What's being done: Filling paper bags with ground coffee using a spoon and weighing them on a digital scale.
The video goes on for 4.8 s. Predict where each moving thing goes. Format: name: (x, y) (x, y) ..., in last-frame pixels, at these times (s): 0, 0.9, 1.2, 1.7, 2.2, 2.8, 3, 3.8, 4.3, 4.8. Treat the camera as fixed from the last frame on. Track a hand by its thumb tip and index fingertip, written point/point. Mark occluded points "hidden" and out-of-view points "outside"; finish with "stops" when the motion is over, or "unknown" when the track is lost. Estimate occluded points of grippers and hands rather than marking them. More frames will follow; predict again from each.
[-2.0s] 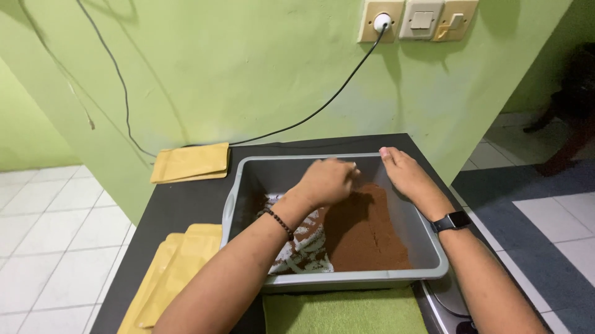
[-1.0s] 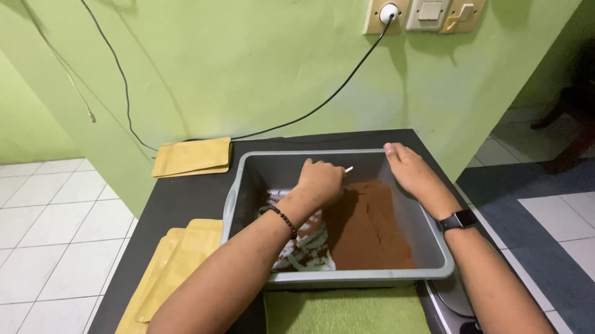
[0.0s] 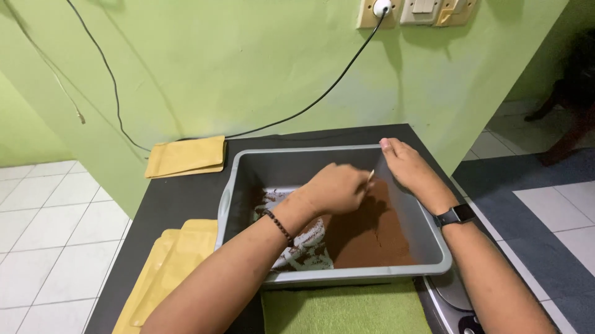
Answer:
white plastic spoon: (367, 183) (387, 210) (392, 216) (395, 226) (389, 204) (374, 189) (373, 177) (362, 174) (358, 166) (352, 166)
left hand: (365, 187)/(365, 194) (390, 217)/(383, 227) (397, 219)/(382, 232) (405, 223)/(388, 235) (388, 210)/(382, 210) (380, 192)/(380, 187) (372, 188)/(372, 183) (359, 181)/(360, 180) (356, 171)/(359, 176) (348, 178)/(349, 178)

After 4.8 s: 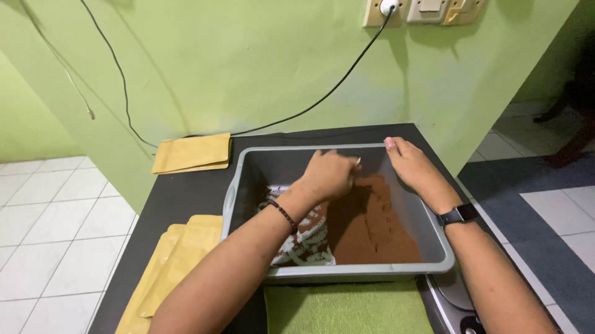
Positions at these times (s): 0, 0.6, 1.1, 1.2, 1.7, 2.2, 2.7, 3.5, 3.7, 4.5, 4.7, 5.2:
white plastic spoon: (357, 165) (347, 168) (351, 165) (345, 159) (358, 185) (367, 198) (381, 205) (379, 188) (370, 191) (372, 188) (372, 184) (377, 182)
left hand: (352, 178)/(353, 177) (342, 182)/(342, 178) (350, 177)/(345, 174) (344, 177)/(341, 173) (363, 182)/(360, 191) (374, 197)/(367, 206) (386, 207)/(378, 213) (382, 193)/(384, 190) (376, 193)/(376, 191) (368, 185)/(369, 184) (364, 188)/(366, 188) (367, 190)/(370, 186)
right hand: (387, 139)/(387, 144) (387, 139)/(389, 144) (388, 138)/(389, 144) (388, 139)/(389, 145) (389, 138)/(388, 144) (387, 140)/(386, 145) (387, 140)/(387, 146) (385, 142)/(387, 147) (382, 146)/(387, 146) (366, 155)/(371, 147) (367, 153)/(371, 145) (367, 152)/(367, 141)

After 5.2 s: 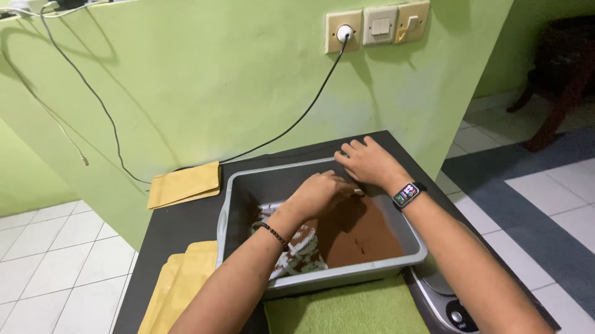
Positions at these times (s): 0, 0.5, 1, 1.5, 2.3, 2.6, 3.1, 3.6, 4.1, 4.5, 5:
white plastic spoon: (354, 191) (340, 180) (315, 193) (309, 189) (313, 222) (301, 237) (233, 251) (228, 282) (233, 292) stops
kraft paper pouch: (192, 286) (192, 286) (205, 297) outside outside outside outside outside outside outside (372, 333)
left hand: (346, 200)/(349, 195) (341, 176)/(335, 183) (316, 189)/(307, 199) (311, 186)/(311, 191) (312, 220)/(312, 221) (298, 235)/(298, 233) (234, 254)/(221, 269) (230, 280)/(230, 287) outside/(250, 332) outside outside
right hand: (342, 164)/(341, 155) outside (228, 325)/(221, 319) outside outside/(335, 312) outside/(325, 294) outside/(369, 288) outside/(418, 279) outside/(404, 293) outside/(402, 316) outside/(407, 293)

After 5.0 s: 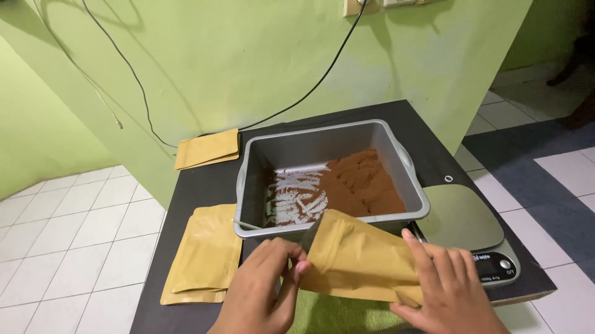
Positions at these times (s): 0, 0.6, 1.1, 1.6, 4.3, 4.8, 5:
white plastic spoon: (252, 226) (252, 226) (265, 224) hidden (290, 139) (301, 185) (307, 190)
kraft paper pouch: (370, 263) (440, 167) (494, 168) (501, 180) (505, 215) (479, 156) (469, 146)
left hand: (296, 264)/(300, 273) (256, 203)/(229, 205) (237, 221)/(238, 228) (267, 219)/(257, 223) (278, 140)/(281, 143) (273, 177)/(280, 181) (281, 184)/(287, 179)
right hand: (389, 308)/(407, 236) (431, 228)/(471, 168) (442, 202)/(449, 188) (452, 206)/(479, 168) (478, 226)/(501, 187) (456, 195)/(497, 143) (450, 185)/(490, 128)

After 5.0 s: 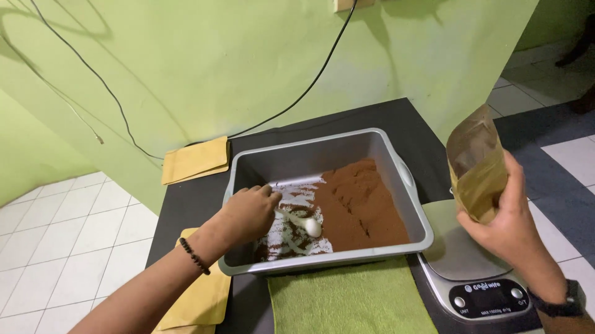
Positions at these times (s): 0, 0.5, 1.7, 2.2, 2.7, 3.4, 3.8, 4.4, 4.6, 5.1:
white plastic spoon: (297, 220) (311, 206) (335, 199) (317, 192) (367, 173) (330, 213) (330, 215) (346, 197) (383, 183) (310, 175)
kraft paper pouch: (478, 170) (463, 170) (446, 194) (419, 194) (418, 193) (431, 198) (436, 202) (421, 204) (428, 203) (446, 192)
left hand: (271, 208)/(278, 201) (284, 208)/(298, 199) (319, 197)/(327, 206) (294, 186)/(306, 193) (334, 178)/(342, 182) (317, 214)/(320, 223) (314, 210)/(319, 221) (322, 191)/(324, 207) (359, 186)/(365, 193) (289, 178)/(295, 183)
right hand: (456, 212)/(502, 151) (445, 210)/(487, 158) (422, 227)/(421, 170) (397, 232)/(388, 172) (391, 225)/(387, 166) (413, 235)/(416, 163) (411, 239)/(407, 174) (396, 241)/(388, 178) (399, 233)/(395, 174) (426, 220)/(433, 161)

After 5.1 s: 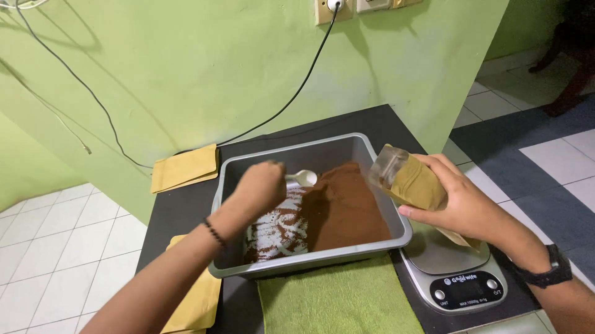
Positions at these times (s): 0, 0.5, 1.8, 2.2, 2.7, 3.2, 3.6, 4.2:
white plastic spoon: (295, 177) (332, 211) (337, 160) (316, 183) (327, 208) (303, 189) (348, 176) (309, 203)
kraft paper pouch: (418, 188) (415, 193) (414, 193) (424, 193) (421, 195) (398, 196) (394, 192) (409, 184)
left hand: (275, 181)/(281, 186) (320, 210)/(323, 218) (307, 169)/(317, 167) (303, 191)/(307, 191) (317, 203)/(322, 210) (281, 181)/(281, 200) (326, 186)/(342, 177) (294, 207)/(305, 206)
right hand: (401, 215)/(407, 161) (394, 226)/(403, 163) (395, 225)/(395, 167) (406, 224)/(412, 164) (404, 229)/(406, 169) (381, 232)/(376, 174) (369, 223)/(367, 170) (393, 218)/(404, 154)

